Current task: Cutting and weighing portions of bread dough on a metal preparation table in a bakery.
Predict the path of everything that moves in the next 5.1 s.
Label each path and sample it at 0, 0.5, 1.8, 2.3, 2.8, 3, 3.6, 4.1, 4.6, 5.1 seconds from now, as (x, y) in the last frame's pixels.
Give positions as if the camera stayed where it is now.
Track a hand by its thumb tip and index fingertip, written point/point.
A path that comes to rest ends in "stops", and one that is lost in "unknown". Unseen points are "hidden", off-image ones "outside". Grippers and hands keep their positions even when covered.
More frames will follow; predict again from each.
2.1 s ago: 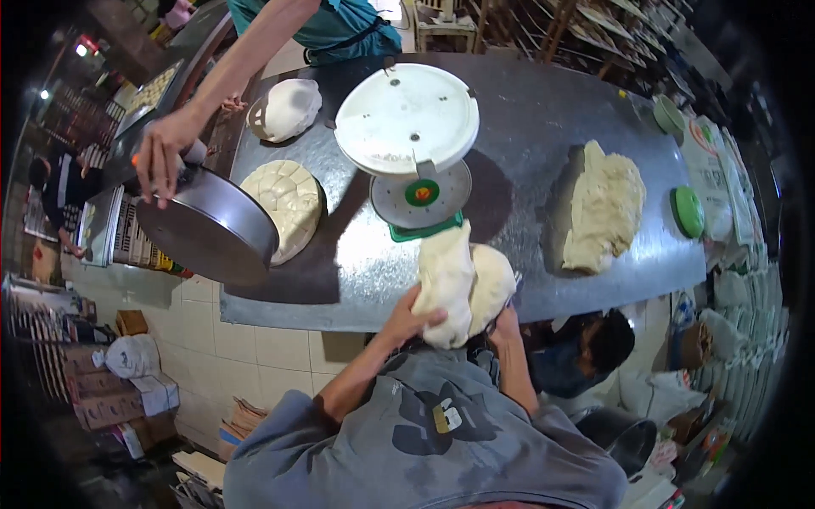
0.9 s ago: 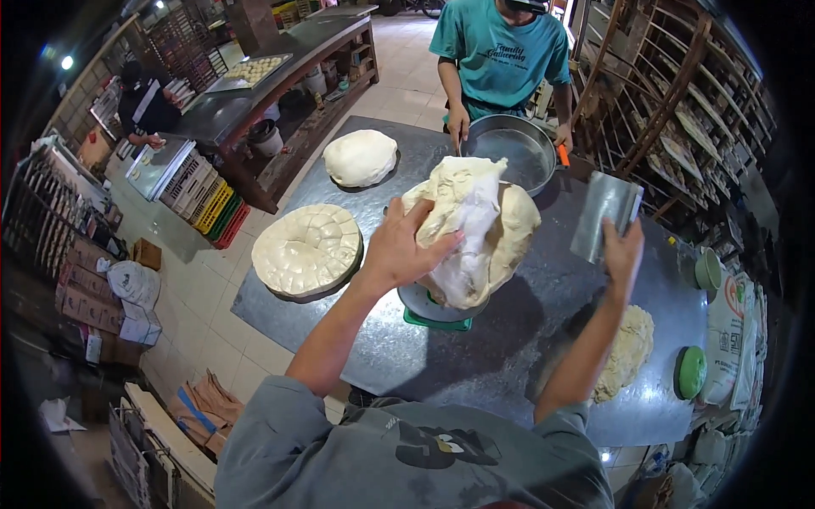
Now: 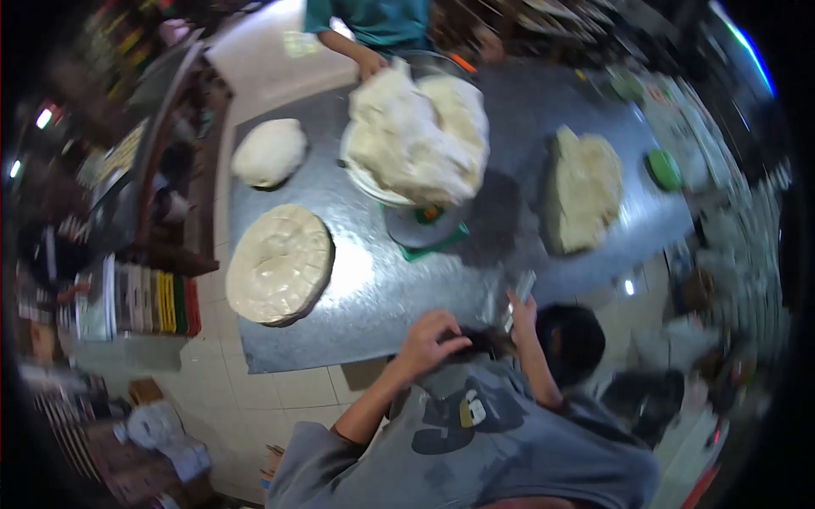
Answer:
metal dough scraper: (517, 300) (510, 323) (489, 400) (501, 383) (528, 331) (543, 291) (563, 225) (571, 233) (576, 254) (601, 237)
small dough piece: hidden hidden hidden hidden hidden hidden (555, 232) (531, 231) (443, 107) hidden
left hand: (463, 337)/(454, 334) (457, 326)/(447, 333) (462, 399)/(467, 401) (474, 380)/(475, 380) (475, 312)/(479, 320) (491, 278)/(489, 283) (565, 244)/(555, 233) (539, 258)/(526, 237) (444, 97)/(431, 83) (574, 242)/(560, 207)
right hand: (508, 291)/(510, 288) (512, 315)/(508, 316) (493, 409)/(482, 402) (502, 390)/(495, 381) (526, 334)/(523, 332) (543, 294)/(545, 293) (573, 234)/(571, 225) (572, 236)/(574, 225) (575, 257)/(578, 251) (603, 245)/(605, 235)

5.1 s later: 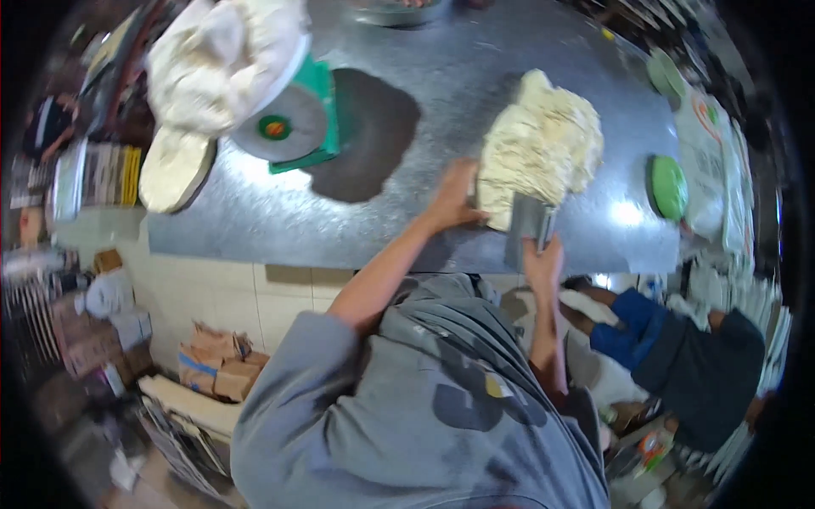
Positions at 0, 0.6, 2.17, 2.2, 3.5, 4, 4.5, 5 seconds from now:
metal dough scraper: (531, 227) (483, 188) (497, 209) (503, 207) (532, 199) (498, 209) (476, 224) (481, 245)
small dough piece: hidden hidden hidden hidden (476, 215) (469, 234) hidden hidden
left hand: (488, 216)/(484, 165) (480, 214)/(476, 208) (394, 173)/(389, 178) (409, 190)/(405, 193) (456, 239)/(432, 212) (464, 258)/(463, 249) outside (222, 68)/(235, 83)
right hand: (528, 238)/(539, 227) (496, 206)/(498, 190) (496, 212)/(503, 208) (502, 204)/(507, 204) (526, 199)/(541, 181) (505, 223)/(508, 205) (477, 225)/(489, 213) (479, 248)/(490, 240)

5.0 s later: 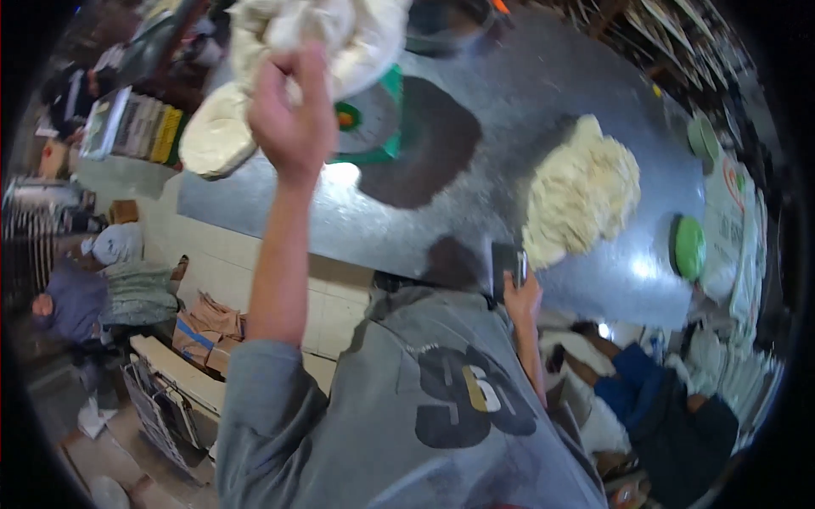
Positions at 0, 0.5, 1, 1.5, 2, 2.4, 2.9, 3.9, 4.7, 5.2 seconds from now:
large smooth dough portion: (334, 41) (334, 41) (334, 41) (334, 41) (334, 41) (334, 41) (334, 41) (308, 25) (422, 28) (426, 4)
metal dough scraper: (509, 270) (581, 280) (551, 246) (531, 255) (514, 239) (479, 231) (469, 216) stops
tiny dough piece: hidden hidden (531, 235) (512, 256) (395, 233) hidden hidden hidden hidden hidden
left hand: (311, 45)/(318, 64) (543, 264)/(550, 238) (532, 259)/(534, 247) (509, 267)/(506, 261) (419, 242)/(398, 215) outside (221, 9)/outside (291, 22)/outside (416, 37)/outside outside/(405, 3)
right hand: (507, 273)/(518, 266) (578, 282)/(583, 280) (555, 257)/(561, 244) (532, 257)/(542, 246) (512, 242)/(523, 238) (479, 234)/(490, 233) (475, 208)/(496, 206) (396, 55)/(436, 45) (528, 62)/(507, 60) (512, 23)/(488, 22)

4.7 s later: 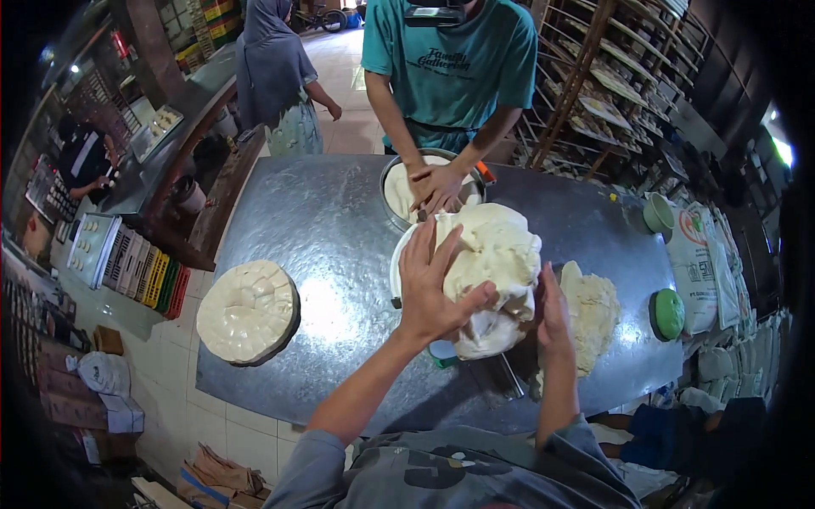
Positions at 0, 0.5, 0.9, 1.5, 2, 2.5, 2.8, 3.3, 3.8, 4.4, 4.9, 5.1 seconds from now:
large smooth dough portion: (490, 274) (487, 276) (527, 270) (363, 379) (346, 377) (360, 373) (362, 356) (329, 374) (349, 417) (357, 348) (340, 341) (317, 299)
left hand: (490, 288)/(462, 235) (482, 271)/(480, 255) (457, 342)/(493, 267) (292, 397)/(289, 391) (327, 377)/(315, 343) (358, 320)/(342, 310) (359, 303)/(343, 309) (294, 353)/(299, 365) (314, 436)/(322, 429) (372, 324)/(366, 299) (356, 306)/(347, 315) (270, 360)/(269, 279)
right hand: (548, 266)/(528, 262) (543, 246)/(520, 240) (652, 282)/(621, 255) (317, 429)/(316, 409) (354, 382)/(367, 368) (365, 331)/(381, 329) (366, 309)/(385, 312) (324, 350)/(335, 361) (346, 452)/(367, 448) (388, 388)/(404, 386) (370, 324)/(367, 319) (297, 301)/(308, 295)

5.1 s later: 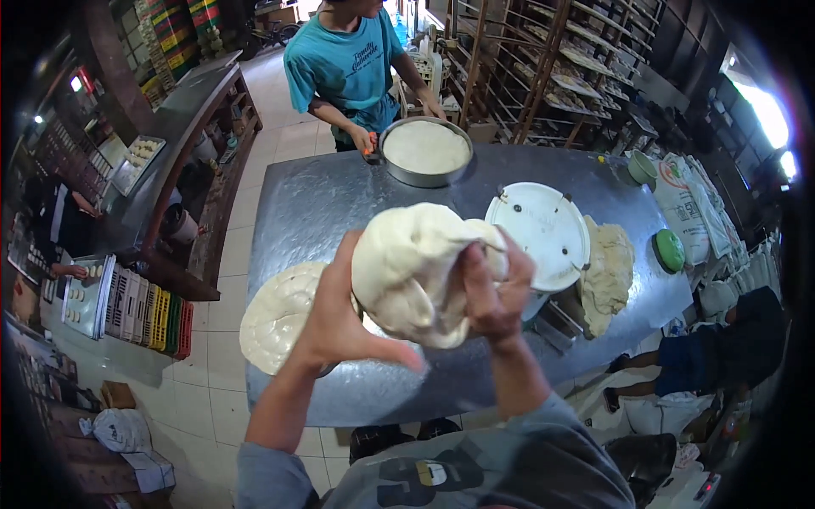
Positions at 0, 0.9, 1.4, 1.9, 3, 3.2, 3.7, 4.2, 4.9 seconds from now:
large smooth dough portion: (423, 271) (412, 335) (401, 336) (410, 289) (423, 323) (423, 316) (400, 270) (298, 203) (298, 203)
left hand: (434, 329)/(401, 248) (438, 318)/(423, 284) (443, 286)/(423, 292) (420, 267)/(410, 267) (384, 310)/(366, 301) (376, 293)/(373, 287) (281, 263)/(325, 235) (247, 353)/(247, 339) (381, 351)/(383, 363)
right hand: (459, 254)/(455, 251) (451, 334)/(468, 311) (447, 298)/(447, 294) (434, 266)/(434, 278) (476, 308)/(482, 302) (484, 294)/(468, 279) unknown

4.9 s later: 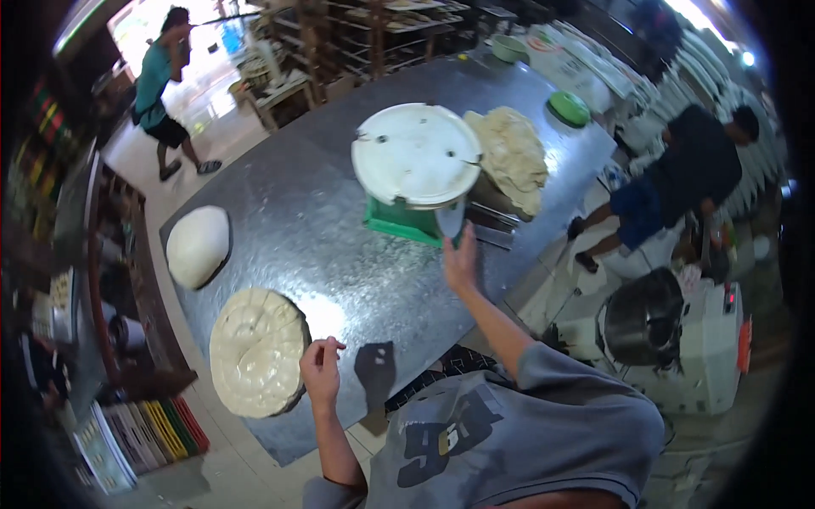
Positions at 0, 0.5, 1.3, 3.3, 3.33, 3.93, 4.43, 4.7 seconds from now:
metal dough scraper: (492, 225) (499, 217) (507, 117) (523, 166) (521, 165) (541, 133) (560, 102) (583, 174)
large rough dough portion: hidden hidden hidden (535, 211) (534, 212) (537, 220) (490, 121) (434, 114)
left hand: (335, 339)/(344, 348) (434, 296)/(439, 303) (494, 161)/(475, 152) (541, 228)/(522, 211) (541, 237)/(524, 219) (542, 242)/(530, 233) (456, 192)/(440, 139) (406, 161)/(384, 112)
right hand: (446, 243)/(464, 226) (489, 248)/(492, 218) (511, 135)/(508, 130) (529, 181)/(525, 175) (525, 180)/(521, 173) (522, 207)/(516, 211) (561, 98)/(548, 99) (588, 172)/(577, 173)

